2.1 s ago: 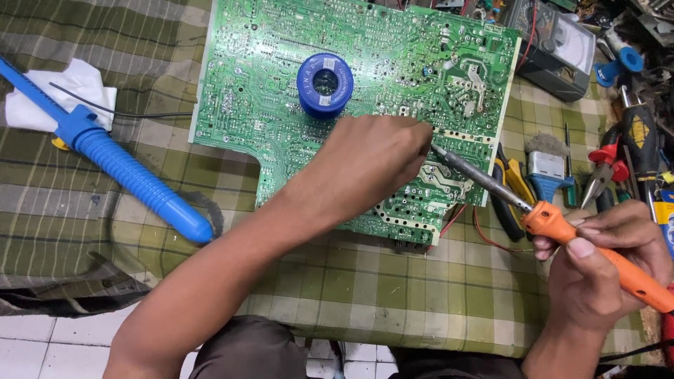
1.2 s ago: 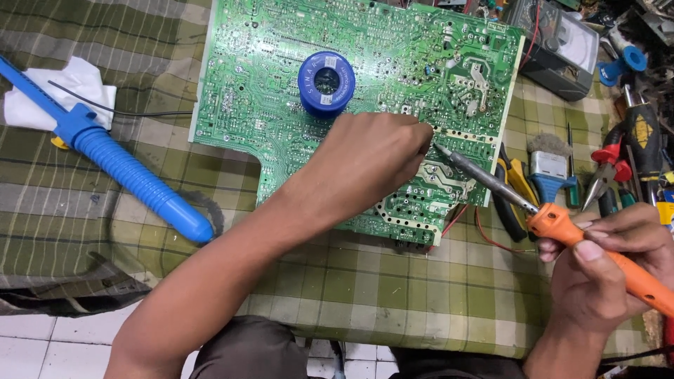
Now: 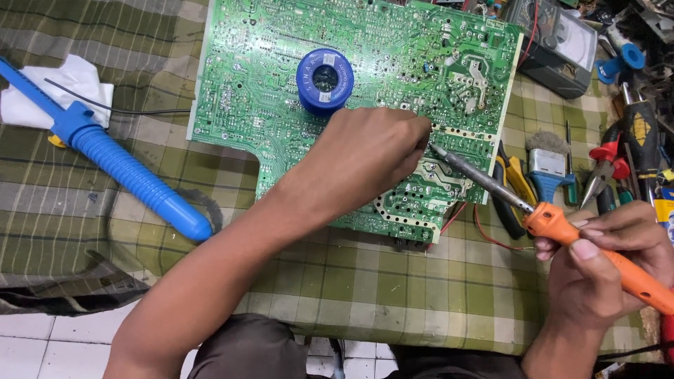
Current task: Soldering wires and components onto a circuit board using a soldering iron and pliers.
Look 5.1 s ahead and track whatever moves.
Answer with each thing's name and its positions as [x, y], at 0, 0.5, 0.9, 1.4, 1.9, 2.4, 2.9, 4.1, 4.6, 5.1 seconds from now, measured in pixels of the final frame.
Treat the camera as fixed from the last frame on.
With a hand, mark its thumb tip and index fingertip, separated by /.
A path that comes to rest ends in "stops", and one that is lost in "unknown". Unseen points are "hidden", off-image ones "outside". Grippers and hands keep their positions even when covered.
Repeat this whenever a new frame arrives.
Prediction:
orange-handled soldering iron: [559, 227] [564, 227] [559, 227] [556, 232] [555, 233] [551, 238] [551, 240] [550, 235] stops
left hand: [407, 140]/[405, 152] [409, 139]/[404, 152] [406, 138]/[405, 152] [408, 140]/[406, 150] [409, 143]/[403, 152] [413, 146]/[404, 153] [412, 150]/[409, 154] [417, 154]/[410, 154] [416, 157]/[413, 162] [415, 148]/[411, 156]
right hand: [581, 242]/[595, 247] [587, 242]/[606, 249] [581, 241]/[598, 248] [571, 247]/[589, 252] [573, 246]/[590, 251] [560, 247]/[583, 257] [556, 249]/[577, 260] [559, 247]/[582, 257] stops

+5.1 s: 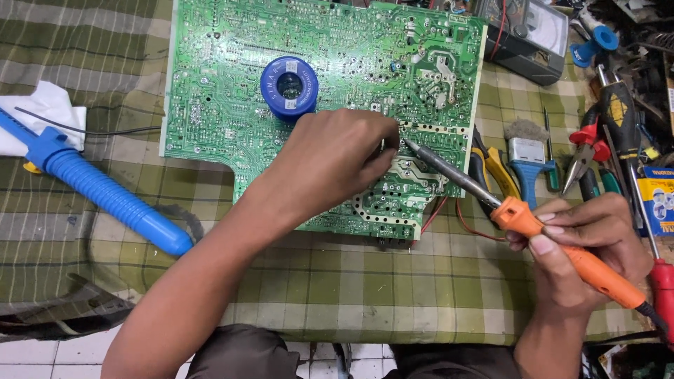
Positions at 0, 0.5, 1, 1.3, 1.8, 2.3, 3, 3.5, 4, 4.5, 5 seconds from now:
orange-handled soldering iron: [529, 223] [547, 222] [583, 211] [587, 208] [588, 207] [588, 208] [588, 207] [590, 209] [593, 207] outside outside
left hand: [386, 147]/[382, 155] [385, 150]/[382, 156] [389, 152]/[386, 156] [389, 152]/[383, 154] [389, 156]/[382, 155] [385, 148]/[378, 150] [385, 128]/[383, 135] [400, 138]/[398, 116] [399, 140]/[415, 122] [404, 139]/[416, 118] [403, 147]/[417, 122]
right hand: [537, 232]/[556, 239] [561, 234]/[585, 240] [600, 232]/[605, 226] [608, 229]/[623, 221] [611, 227]/[626, 222] [610, 227]/[621, 225] [612, 227]/[618, 226] [613, 228]/[630, 225] [619, 224]/[626, 226] outside outside

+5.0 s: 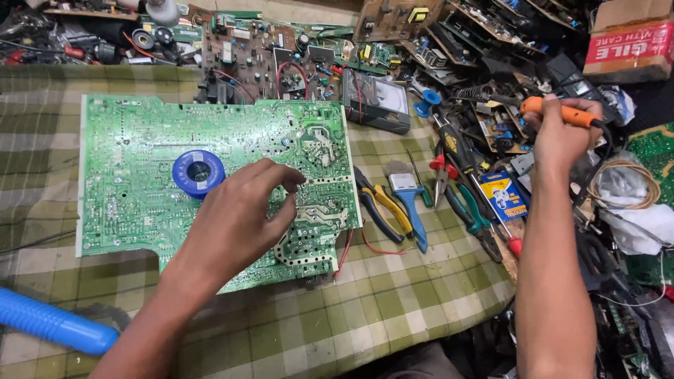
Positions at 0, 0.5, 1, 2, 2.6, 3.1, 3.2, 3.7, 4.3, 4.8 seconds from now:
orange-handled soldering iron: [541, 107] [510, 97] [504, 96] [495, 98] [495, 98] [495, 98] [495, 98] [495, 98] [495, 98] hidden
yellow and black cutting pliers: [376, 200] [376, 200] [376, 200] [376, 200] [376, 200] [376, 200] [376, 200] [376, 200] [395, 178] [372, 219]
left hand: [296, 200]/[302, 181] [290, 204]/[299, 185] [289, 196]/[299, 180] [304, 209]/[310, 195] [299, 206]/[307, 189] [310, 212]/[316, 196] [305, 208]/[318, 190] [293, 204]/[307, 176] [288, 238]/[312, 189] [300, 219]/[309, 193]
right hand: [552, 95]/[568, 105] [519, 90]/[533, 98] [514, 94]/[521, 91] [464, 323]/[461, 331] [441, 327]/[441, 337] [526, 356]/[506, 350] [529, 352]/[508, 347] [430, 286]/[420, 257] [408, 174]/[396, 176] [384, 222]/[373, 230]

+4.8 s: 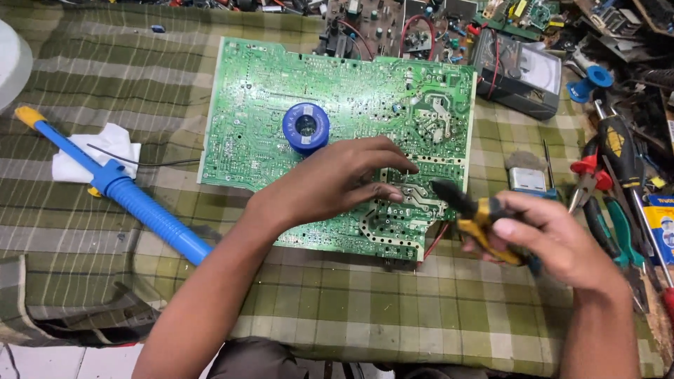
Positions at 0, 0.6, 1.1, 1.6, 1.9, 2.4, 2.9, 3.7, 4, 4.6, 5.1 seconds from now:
yellow and black cutting pliers: [479, 217] [465, 222] [467, 212] [469, 209] [470, 210] [532, 167] [506, 189] [506, 180] [500, 185] [589, 134] [482, 172]
left hand: [396, 198]/[414, 172] [405, 207]/[416, 179] [402, 197]/[418, 174] [404, 196]/[423, 177] [401, 194]/[422, 173] [403, 188]/[404, 167] [414, 184]/[401, 179] [421, 192]/[410, 180] [423, 176]/[422, 162] [416, 167]/[419, 157] [414, 157]/[414, 148]
right hand: [497, 225]/[477, 230] [478, 236]/[465, 239] [466, 238]/[479, 185] [471, 236]/[489, 187] [473, 229]/[483, 188] [520, 184]/[552, 153] [507, 193]/[516, 170] [483, 165]/[486, 160] [495, 203]/[516, 181] [612, 152]/[604, 137] [480, 182]/[501, 191]

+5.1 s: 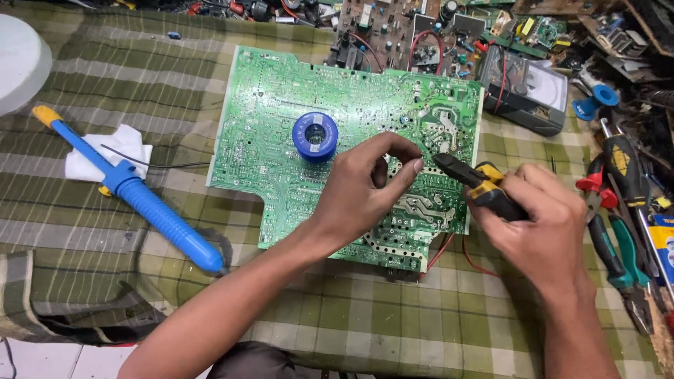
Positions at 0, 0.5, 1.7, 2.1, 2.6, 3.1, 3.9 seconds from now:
left hand: [418, 167]/[419, 158] [419, 168]/[420, 158] [422, 171]/[422, 160] [422, 172]/[423, 159] [423, 178]/[424, 167] [422, 176]/[429, 165] [425, 185]/[424, 177]
right hand: [482, 194]/[503, 204] [476, 200]/[488, 191] [476, 200]/[494, 206] [478, 208]/[491, 208] [491, 202]/[509, 207] [485, 204]/[515, 172] [487, 204]/[504, 195]

